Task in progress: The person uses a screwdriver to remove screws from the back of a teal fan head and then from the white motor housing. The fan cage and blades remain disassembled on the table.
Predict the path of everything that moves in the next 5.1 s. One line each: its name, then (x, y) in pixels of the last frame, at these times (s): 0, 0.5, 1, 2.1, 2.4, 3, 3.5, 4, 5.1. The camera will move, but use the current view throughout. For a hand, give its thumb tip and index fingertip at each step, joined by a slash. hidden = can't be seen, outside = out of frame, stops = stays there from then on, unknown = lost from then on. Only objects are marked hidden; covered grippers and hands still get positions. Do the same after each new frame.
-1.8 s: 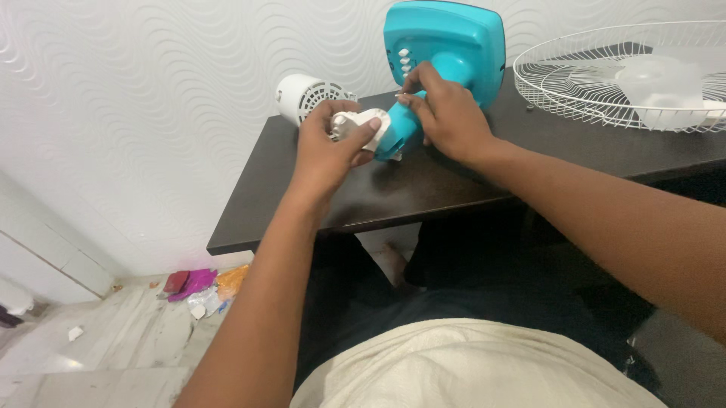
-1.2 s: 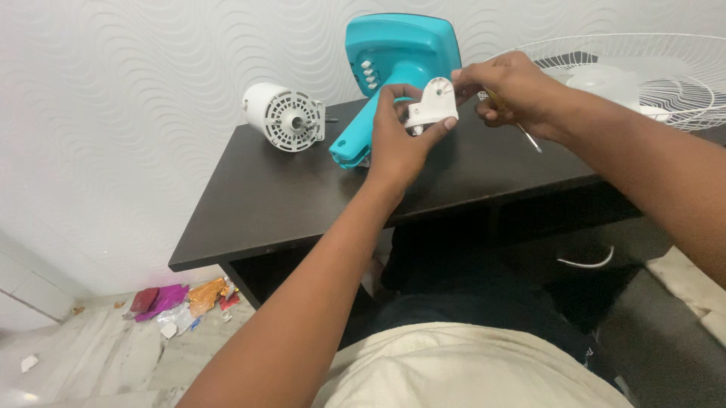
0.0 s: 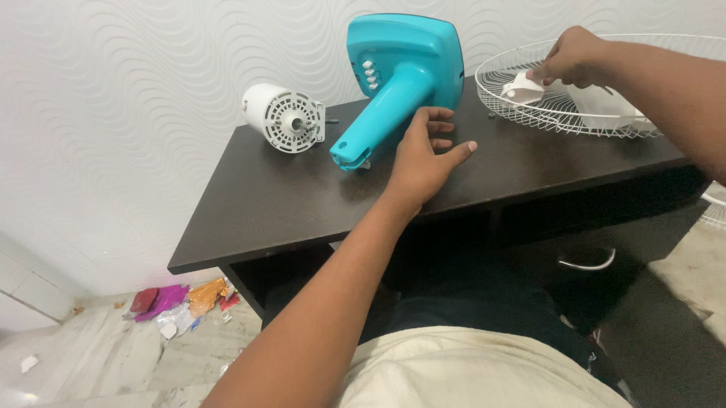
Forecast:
teal fan base with stand: (403, 82) (403, 82) (403, 82) (403, 82) (403, 82) (406, 82) (412, 77) (414, 77) (418, 78)
white plastic hinge bracket: (523, 88) (510, 107) stops
yellow-handled screwdriver: (604, 87) (522, 47) hidden hidden hidden (432, 147) (400, 149) hidden hidden
white wing-knob bolt: (365, 165) (365, 165) (365, 165) (365, 165) (365, 165) (366, 158) (367, 153) hidden (374, 153)
left hand: (475, 148)/(450, 116) (474, 149)/(450, 118) (475, 149)/(452, 119) (472, 147)/(456, 126) (471, 144)/(458, 124) (377, 169)/(345, 134) (368, 136)/(361, 125) (374, 154)/(353, 127) (361, 160)/(365, 150)
right hand: (531, 79)/(551, 81) (512, 77)/(501, 62) (491, 135)/(490, 130) (451, 139)/(469, 132) (460, 140)/(466, 127) (425, 160)/(415, 151) (379, 167)/(384, 156) (374, 153)/(374, 157) (384, 147)/(389, 155)

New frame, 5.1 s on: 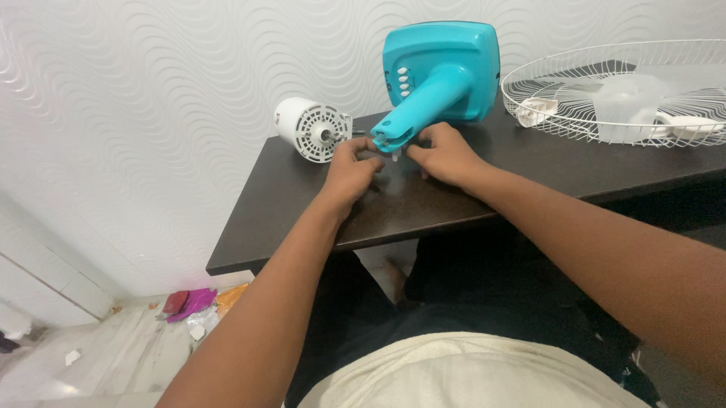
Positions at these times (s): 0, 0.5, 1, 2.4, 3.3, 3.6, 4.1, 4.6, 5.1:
teal fan base with stand: (440, 83) (441, 85) (438, 84) (429, 86) (423, 85) (422, 83) (412, 86) (428, 75) (433, 82)
yellow-handled screwdriver: hidden hidden (413, 155) (426, 158) (458, 153) (459, 156) (464, 162) (459, 158) (456, 147)
white wing-knob bolt: (396, 156) (392, 157) (393, 160) hidden (414, 157) (418, 160) (424, 151) (422, 141) hidden
left hand: (382, 163)/(387, 153) (391, 158)/(377, 136) (393, 160)/(378, 146) (396, 153)/(376, 142) (403, 155)/(406, 153) (410, 160)/(416, 150) (407, 139)/(426, 148) (422, 141)/(427, 136) (421, 150)/(409, 144)
right hand: (405, 151)/(410, 158) (399, 152)/(400, 155) (391, 161)/(396, 163) (415, 116)/(409, 143) (434, 91)/(430, 124) (442, 95)/(435, 125) (448, 90)/(437, 124) (455, 85)/(437, 118) (446, 90)/(434, 119)

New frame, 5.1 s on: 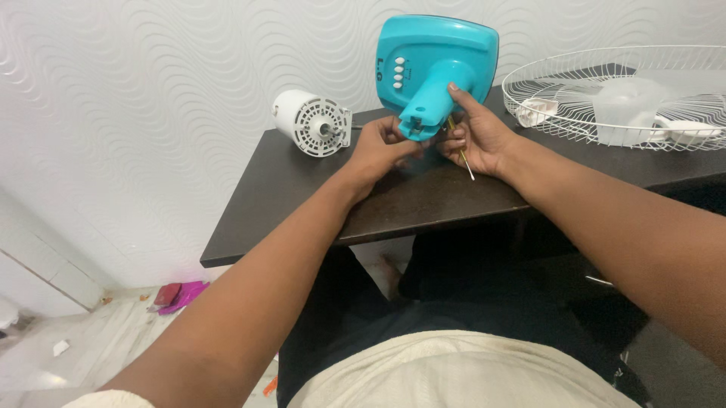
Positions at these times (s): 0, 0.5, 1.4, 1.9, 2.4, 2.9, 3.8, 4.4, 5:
teal fan base with stand: (438, 76) (436, 76) (431, 78) (432, 79) (434, 74) (440, 66) (415, 76) (403, 76) (405, 74)
yellow-handled screwdriver: (458, 143) (459, 146) (460, 146) (458, 145) (454, 143) (461, 141) (430, 65) (413, 85) (413, 99)
left hand: (423, 144)/(412, 137) (422, 150)/(412, 130) (418, 140)/(427, 132) (423, 147)/(409, 132) (417, 147)/(413, 143) (410, 149)/(404, 136) (409, 137)/(405, 136) (417, 153)/(414, 142) (416, 159)/(413, 147)
right hand: (451, 84)/(437, 113) (450, 89)/(440, 116) (454, 84)/(445, 114) (447, 93)/(439, 115) (444, 93)/(438, 114) (441, 101)/(445, 125) (430, 43)/(436, 29) (398, 77)/(396, 67) (399, 95)/(400, 86)

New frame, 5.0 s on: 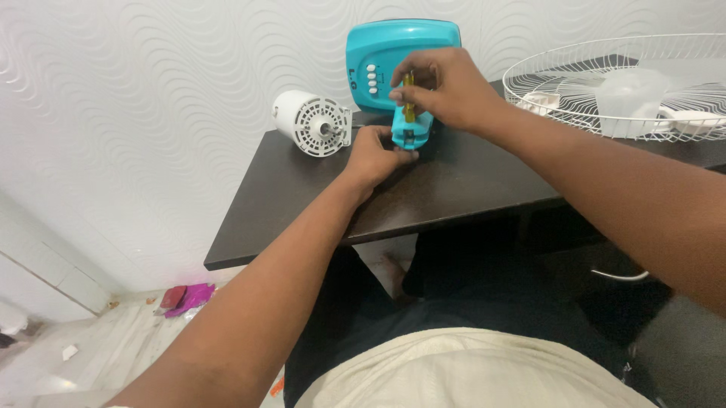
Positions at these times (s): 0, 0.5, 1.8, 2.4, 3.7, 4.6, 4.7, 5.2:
teal fan base with stand: (402, 75) (408, 74) (421, 71) (418, 77) (415, 70) (419, 71) stops
yellow-handled screwdriver: (410, 100) (428, 83) (461, 128) (464, 151) stops
left hand: (414, 159)/(412, 147) (396, 134)/(402, 122) (415, 125)/(389, 94) (420, 141)/(418, 109) (420, 142)/(416, 135) (409, 130)/(415, 127) (408, 134)/(416, 133) (412, 119)/(416, 128)
right hand: (395, 96)/(396, 87) (419, 63)/(420, 60) (435, 81)/(424, 116) (419, 103)/(425, 120) (422, 102)/(425, 122) stops

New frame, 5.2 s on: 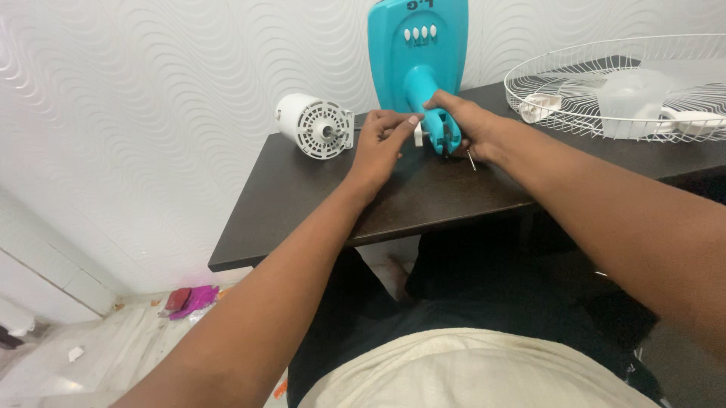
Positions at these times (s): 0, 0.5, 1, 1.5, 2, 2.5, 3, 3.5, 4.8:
teal fan base with stand: (421, 71) (420, 72) (408, 76) (416, 74) (417, 73) (418, 74) (416, 75) (416, 74) (406, 72)
yellow-handled screwdriver: (467, 152) (468, 152) (466, 155) (467, 154) (467, 153) (467, 154) (467, 155) (466, 156) (434, 100)
white wing-knob bolt: (419, 134) (419, 134) (414, 144) (416, 137) (415, 138) (415, 139) (414, 142) (473, 190) (406, 120)
left hand: (412, 121)/(415, 130) (414, 118)/(412, 128) (409, 131)/(414, 151) (417, 155)/(414, 156) (404, 154)/(414, 150) (395, 154)/(410, 139) (390, 153)/(409, 140) (425, 145)/(410, 132) (402, 107)/(401, 103)
right hand: (426, 101)/(426, 121) (427, 102)/(426, 121) (419, 111)/(422, 126) (424, 104)/(427, 122) (426, 105)/(427, 123) (425, 106)/(426, 122) (425, 107)/(426, 124) (419, 106)/(417, 125) (414, 130)/(423, 83)

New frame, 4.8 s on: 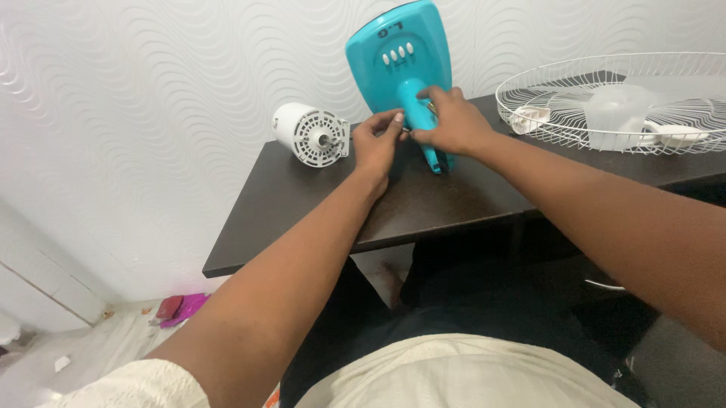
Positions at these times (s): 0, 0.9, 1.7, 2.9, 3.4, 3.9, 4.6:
teal fan base with stand: (406, 83) (418, 81) (421, 82) (420, 85) (418, 85) (422, 82) (416, 88)
yellow-handled screwdriver: (433, 110) (568, 67) (467, 129) (456, 149) (454, 148) (455, 146) (438, 113)
white wing-knob bolt: (406, 129) (553, 96) (562, 131) stops
white fan motor housing: (311, 135) (311, 135) (311, 135) (311, 135) (311, 135) (319, 133) (336, 142)
left hand: (402, 117)/(402, 113) (449, 134)/(438, 113) (414, 126)/(392, 104) (436, 137)/(422, 117) (374, 101)/(369, 86) (317, 107)/(295, 101) (350, 133)/(316, 117)
right hand: (415, 139)/(423, 94) (548, 91)/(561, 90) (444, 136)/(447, 113) (437, 158)/(441, 118) (428, 154)/(445, 114) (429, 152)/(437, 111) (407, 117)/(422, 103)

